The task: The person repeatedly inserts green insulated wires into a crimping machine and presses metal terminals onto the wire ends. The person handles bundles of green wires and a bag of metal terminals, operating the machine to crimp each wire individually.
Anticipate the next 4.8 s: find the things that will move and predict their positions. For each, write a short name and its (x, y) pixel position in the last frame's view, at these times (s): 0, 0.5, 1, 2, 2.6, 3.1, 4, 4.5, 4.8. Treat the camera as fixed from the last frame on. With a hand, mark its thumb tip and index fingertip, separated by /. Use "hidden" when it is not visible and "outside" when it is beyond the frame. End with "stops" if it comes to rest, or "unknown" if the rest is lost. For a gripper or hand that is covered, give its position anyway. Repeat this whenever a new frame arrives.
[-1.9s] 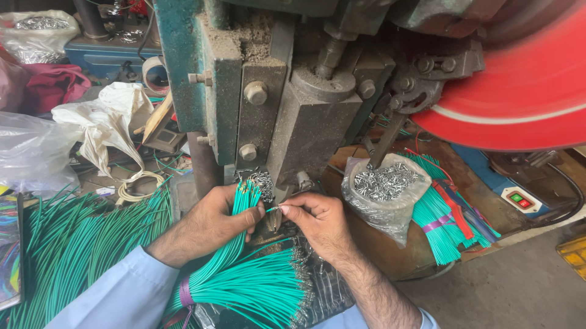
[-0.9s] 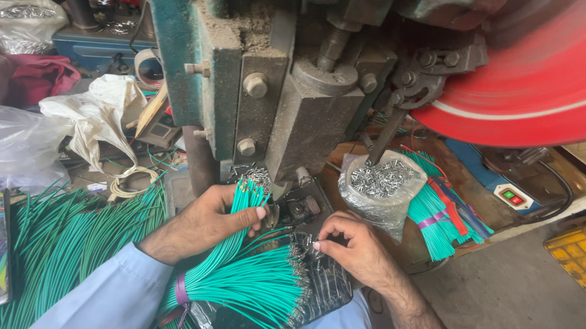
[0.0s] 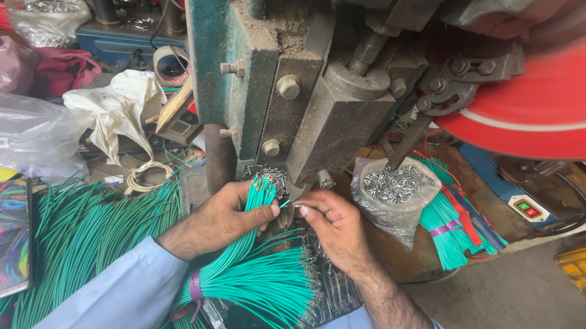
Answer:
green wire bundle with purple band: (238, 275) (237, 278) (232, 290) stops
small metal terminal: (297, 206) (295, 206) (297, 218) (295, 214) (295, 216) (292, 211) (292, 209) (293, 212) (299, 212)
left hand: (278, 211)/(270, 220) (279, 214)/(273, 222) (277, 233)/(273, 238) (274, 231)/(271, 236) (273, 229)/(272, 234) (274, 223)/(274, 230) (271, 221)/(273, 223) (275, 222)/(272, 229) (276, 224)/(273, 230)
right hand: (305, 210)/(300, 200) (302, 214)/(299, 205) (300, 222)/(298, 212) (300, 219)/(297, 209) (300, 224)/(298, 213) (300, 218)/(296, 209) (299, 215)/(296, 208) (303, 221)/(296, 212) (332, 242)/(326, 234)

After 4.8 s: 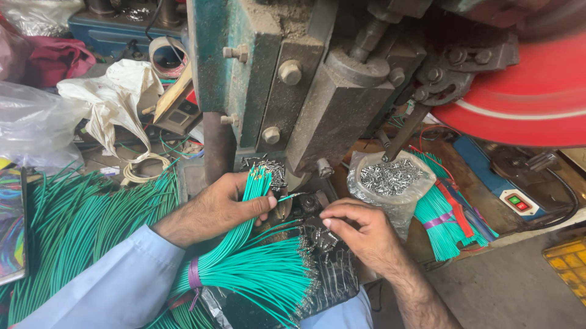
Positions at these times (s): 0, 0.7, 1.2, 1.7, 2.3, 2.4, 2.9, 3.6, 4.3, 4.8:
small metal terminal: hidden (331, 231) (325, 219) (323, 221) (332, 216) (325, 213) (323, 210) (326, 217) stops
left hand: (275, 205)/(272, 212) (274, 207)/(267, 220) (275, 205)/(269, 217) (272, 208)/(275, 210) (278, 210)/(277, 210) (278, 209)/(277, 211) (273, 208)/(270, 214) (274, 216)/(273, 219) stops
right hand: (328, 224)/(323, 217) (332, 223)/(330, 219) (328, 219)/(324, 213) (327, 222)/(322, 217) (337, 217)/(335, 212) (330, 216)/(329, 210) (329, 212)/(326, 204) (332, 220)/(330, 213) unknown

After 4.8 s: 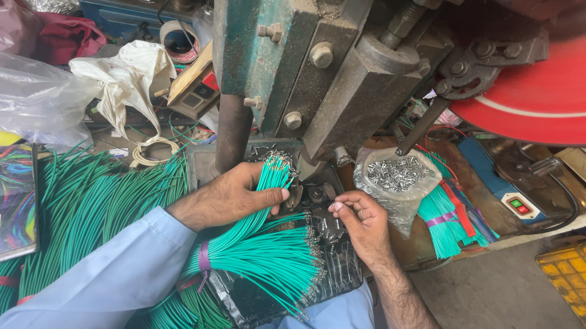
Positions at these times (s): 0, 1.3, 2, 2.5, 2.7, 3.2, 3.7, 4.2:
green wire bundle with purple band: (245, 248) (242, 250) (249, 237) (252, 239) (252, 242) (253, 245) (249, 239) (254, 236)
small metal terminal: (334, 204) (339, 190) (301, 178) (306, 185) (308, 188) (319, 194) hidden hidden
left hand: (287, 197)/(286, 201) (284, 197)/(284, 198) (284, 182)/(285, 188) (285, 184)/(287, 190) (289, 189)/(286, 194) (291, 194)/(295, 196) (289, 189)/(286, 194) (290, 181)/(284, 192)
right hand: (339, 206)/(337, 200) (345, 192)/(340, 187) (308, 182)/(305, 179) (310, 183)/(306, 180) (318, 193)/(311, 187) (336, 219)/(333, 215) (314, 184)/(308, 179) (310, 182)/(307, 178)

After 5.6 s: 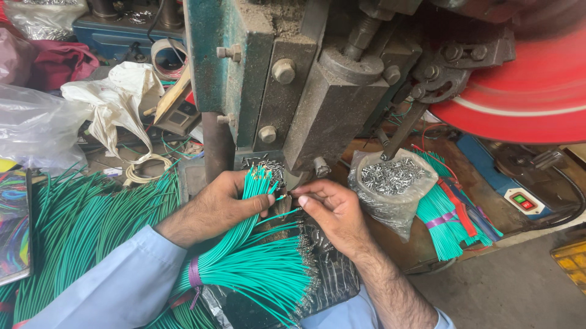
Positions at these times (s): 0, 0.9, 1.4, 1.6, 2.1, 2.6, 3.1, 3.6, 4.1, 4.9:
small metal terminal: hidden hidden hidden hidden hidden (329, 216) (290, 194) stops
left hand: (272, 201)/(269, 208) (275, 204)/(273, 211) (273, 209)/(272, 213) (272, 209)/(273, 214) (276, 212)/(275, 217) (276, 208)/(272, 216) (267, 201)/(269, 204) (272, 199)/(271, 207) (273, 201)/(270, 207) (278, 204)/(280, 204)
right hand: (303, 201)/(297, 193) (325, 247)/(323, 241) (317, 242)/(316, 236) (318, 239)/(319, 236) (323, 240)/(325, 237) (333, 215)/(329, 213) (299, 194)/(294, 190) stops

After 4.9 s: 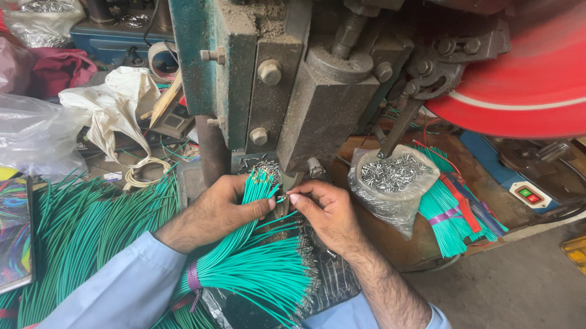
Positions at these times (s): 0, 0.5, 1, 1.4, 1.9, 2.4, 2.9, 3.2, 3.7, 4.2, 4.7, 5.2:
small metal terminal: hidden hidden hidden hidden hidden hidden hidden hidden (328, 234) (337, 224) (336, 226) (341, 223)
right hand: (296, 199)/(289, 194) (293, 201)/(289, 196) (295, 193)/(293, 189) (301, 197)/(297, 187) (337, 244)/(334, 238) (340, 244)/(337, 237) (333, 246)/(332, 242) (332, 245)/(331, 239) (337, 242)/(337, 237) (342, 231)/(341, 212) (340, 233)/(339, 214) (346, 229)/(340, 212)

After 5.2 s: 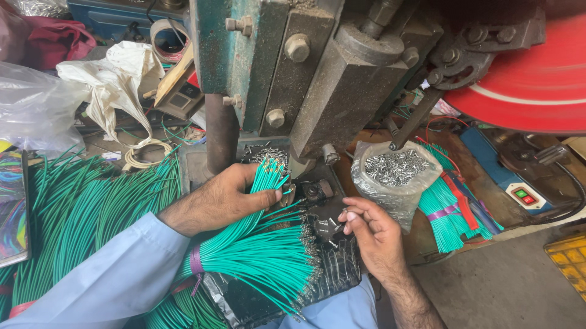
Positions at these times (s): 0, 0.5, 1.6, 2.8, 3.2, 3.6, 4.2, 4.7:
green wire bundle with purple band: (238, 250) (234, 255) (234, 246) (237, 242) (237, 243) (236, 243) (236, 248) (223, 270)
small metal terminal: (346, 211) (354, 219) (294, 178) (290, 177) (289, 179) (289, 179) (289, 182) (284, 196)
left hand: (279, 198)/(285, 196) (275, 200)/(280, 199) (272, 189)/(276, 191) (272, 183)/(276, 183) (273, 184)/(278, 184) (273, 185)/(278, 185) (270, 187)/(274, 188) (258, 205)/(266, 202)
right hand: (351, 217)/(345, 201) (358, 220)/(345, 215) (304, 181)/(297, 176) (298, 182)/(295, 178) (298, 182)/(295, 178) (298, 183)/(295, 179) (298, 187)/(296, 180) (294, 205)/(290, 195)

